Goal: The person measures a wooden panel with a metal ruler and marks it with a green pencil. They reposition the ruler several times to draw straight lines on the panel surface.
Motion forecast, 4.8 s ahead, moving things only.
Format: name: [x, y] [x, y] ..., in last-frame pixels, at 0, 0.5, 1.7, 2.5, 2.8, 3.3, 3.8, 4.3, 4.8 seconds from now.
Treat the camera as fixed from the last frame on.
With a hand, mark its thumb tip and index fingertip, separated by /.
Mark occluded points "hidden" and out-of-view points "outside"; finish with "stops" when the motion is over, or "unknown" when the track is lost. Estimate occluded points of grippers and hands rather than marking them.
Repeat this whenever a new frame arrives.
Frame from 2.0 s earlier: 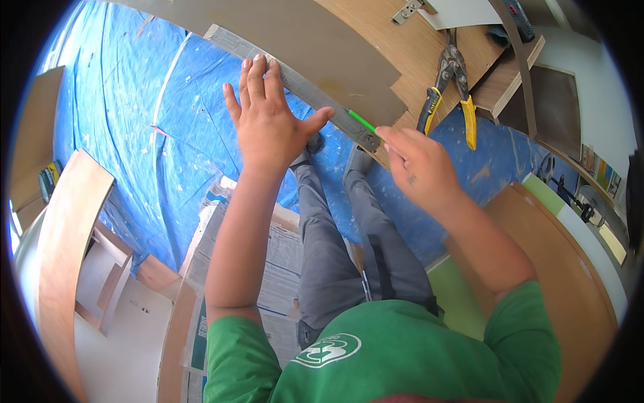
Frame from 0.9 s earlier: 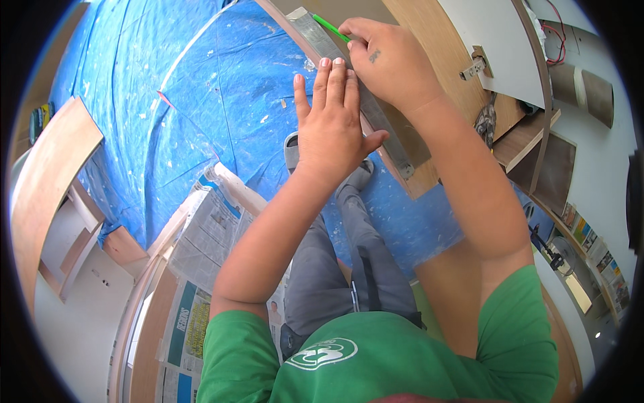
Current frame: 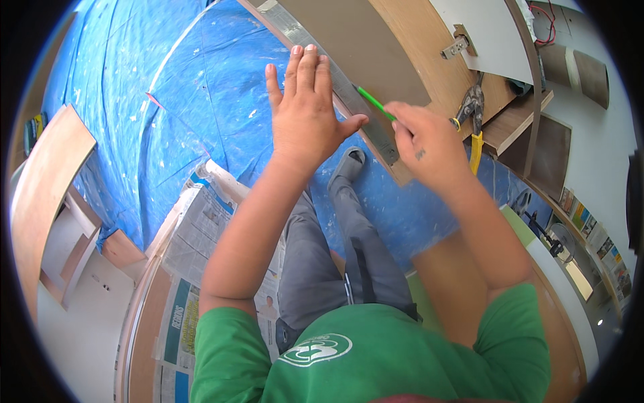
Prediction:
metal ruler: [340, 83] [337, 86] [330, 83] [333, 75] [336, 79] [272, 132] [265, 162] [249, 89] outside
green pencil: [377, 105] [414, 172] [408, 187] [415, 167] [415, 165] [420, 190] [371, 214] [354, 151] [391, 123]
left hand: [358, 117]/[323, 57] [354, 115]/[318, 54] [323, 79]/[312, 92] [267, 15]/[257, 5] [270, 6]/[259, 7] [184, 92]/[182, 78] [175, 112]/[175, 102] [240, 102]/[245, 105] outside/[220, 3]
right hand: [400, 126]/[392, 110] [429, 192]/[424, 176] [404, 205]/[404, 192] [399, 168]/[389, 163] [398, 170]/[389, 163] [400, 192]/[393, 191] [355, 220]/[355, 215] [328, 168]/[326, 167] [373, 126]/[369, 127]

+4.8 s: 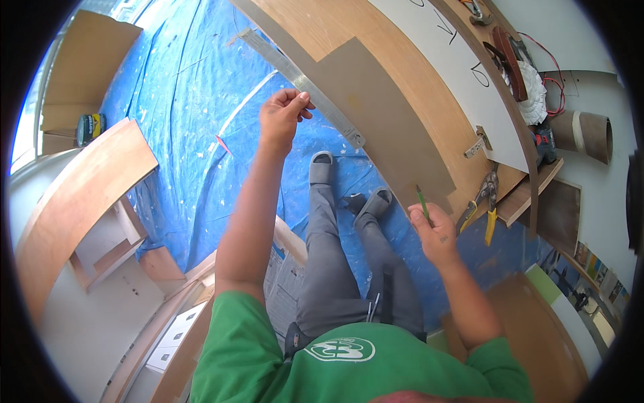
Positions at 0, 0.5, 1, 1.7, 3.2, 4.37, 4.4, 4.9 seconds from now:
metal ruler: [305, 86] [312, 76] [323, 80] [325, 82] [311, 69] stops
green pencil: [425, 208] [389, 167] [366, 114] [366, 113] [362, 119] [362, 121] [363, 121] [376, 115]
left hand: [305, 94]/[306, 98] [311, 79]/[308, 85] [317, 80]/[309, 86] [315, 79]/[309, 86] [304, 67]/[287, 48] [306, 69]/[289, 55] [307, 70]/[289, 55] [321, 83]/[289, 51]
right hand: [412, 210]/[410, 210] [382, 170]/[384, 169] [359, 129]/[365, 122] [358, 134]/[367, 123] [357, 134]/[366, 125] [357, 136]/[366, 127] [357, 136]/[366, 127] [365, 129]/[376, 121]

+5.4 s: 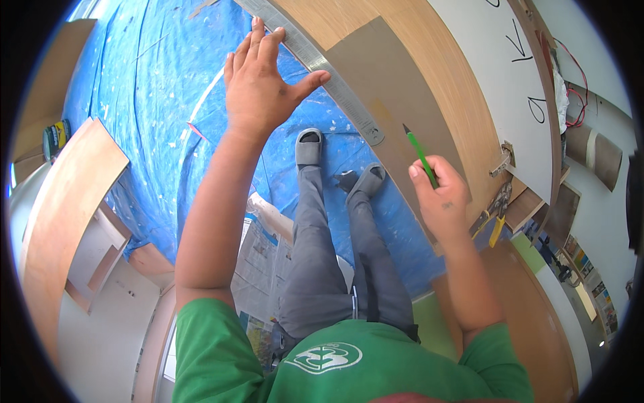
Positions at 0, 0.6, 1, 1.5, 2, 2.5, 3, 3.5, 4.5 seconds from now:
green pencil: [422, 157] [374, 138] [372, 138] [373, 137] [408, 161] [402, 155] [359, 88] [303, 20] [333, 47]
right hand: [412, 168]/[416, 165] [370, 148]/[386, 137] [369, 147]/[385, 135] [373, 149]/[390, 138] [421, 177]/[423, 176] [413, 171]/[419, 176] [375, 105]/[385, 114] [318, 30]/[328, 37] [349, 58]/[361, 67]

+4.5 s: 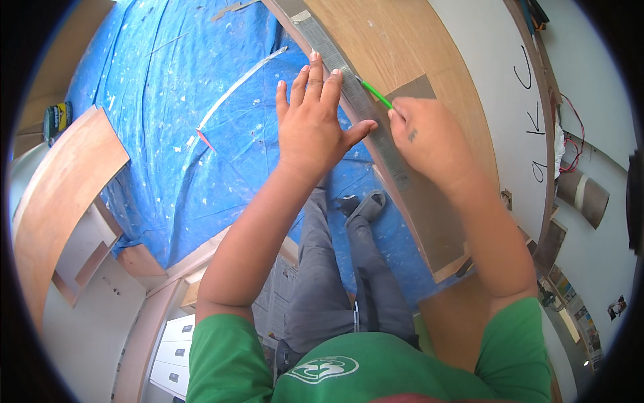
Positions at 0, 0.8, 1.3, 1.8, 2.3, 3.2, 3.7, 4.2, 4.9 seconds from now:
metal ruler: [358, 97] [362, 101] [365, 104] [362, 104] [362, 105] [351, 104] [347, 110] [274, 128] outside
green pencil: [379, 97] [331, 25] [401, 141] [423, 201] [434, 212] [435, 226] [434, 236] [496, 317] [424, 71]
right hand: [394, 111]/[401, 120] [345, 39]/[354, 43] [413, 159]/[420, 165] [430, 215]/[435, 219] [437, 226]/[439, 223] [436, 243]/[435, 241] [436, 251]/[435, 248] outside/[469, 311] [399, 89]/[398, 102]

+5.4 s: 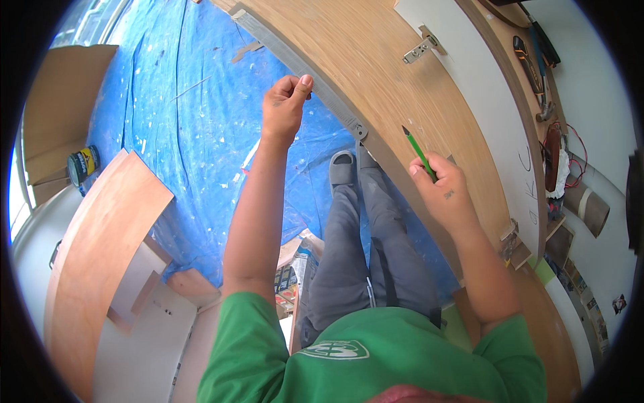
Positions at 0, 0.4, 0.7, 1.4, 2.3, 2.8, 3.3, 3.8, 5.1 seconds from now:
metal ruler: [307, 72] [310, 72] [317, 77] [312, 70] [311, 64] [322, 75] [327, 80] [329, 82] [312, 62]
green pencil: [421, 154] [364, 139] [359, 142] [362, 146] [365, 144] [369, 126] [371, 114] [369, 113] [377, 116]
left hand: [309, 76]/[310, 90] [314, 76]/[305, 93] [318, 74]/[307, 91] [318, 70]/[305, 87] [300, 39]/[261, 37] [288, 36]/[260, 30] [289, 36]/[261, 29] [288, 35]/[262, 27] [292, 39]/[258, 31]
right hand: [415, 169]/[416, 171] [375, 146]/[376, 136] [371, 143]/[367, 129] [370, 140]/[367, 130] [369, 138]/[368, 131] [368, 136]/[371, 126] [365, 136]/[377, 123] stops

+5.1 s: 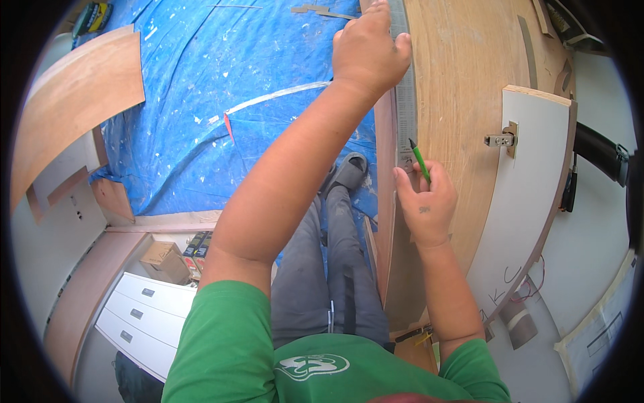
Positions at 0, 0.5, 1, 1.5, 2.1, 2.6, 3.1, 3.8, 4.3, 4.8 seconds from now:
metal ruler: [404, 71] [403, 71] [399, 80] [393, 83] [392, 82] [392, 80] [393, 83] [397, 83] [399, 74] [401, 71]
green pencil: [421, 162] [419, 160] [458, 159] [427, 193] [415, 197] [415, 190] [421, 204] [418, 179] [418, 59] [409, 0]
left hand: [404, 36]/[377, 1] [400, 33]/[374, 2] [398, 34]/[392, 8] [398, 40]/[393, 26] [387, 93]/[379, 23] [385, 92]/[383, 24] [387, 94]/[382, 25] [392, 95]/[389, 29] [397, 93]/[398, 30] [398, 98]/[398, 32]
right hand: [398, 171]/[416, 171] [397, 170]/[415, 170] [429, 173]/[435, 164] [425, 221]/[432, 194] [417, 224]/[421, 195] [417, 218]/[420, 187] [421, 230]/[425, 202] [421, 205]/[421, 175] [428, 83]/[417, 59] [419, 14]/outside

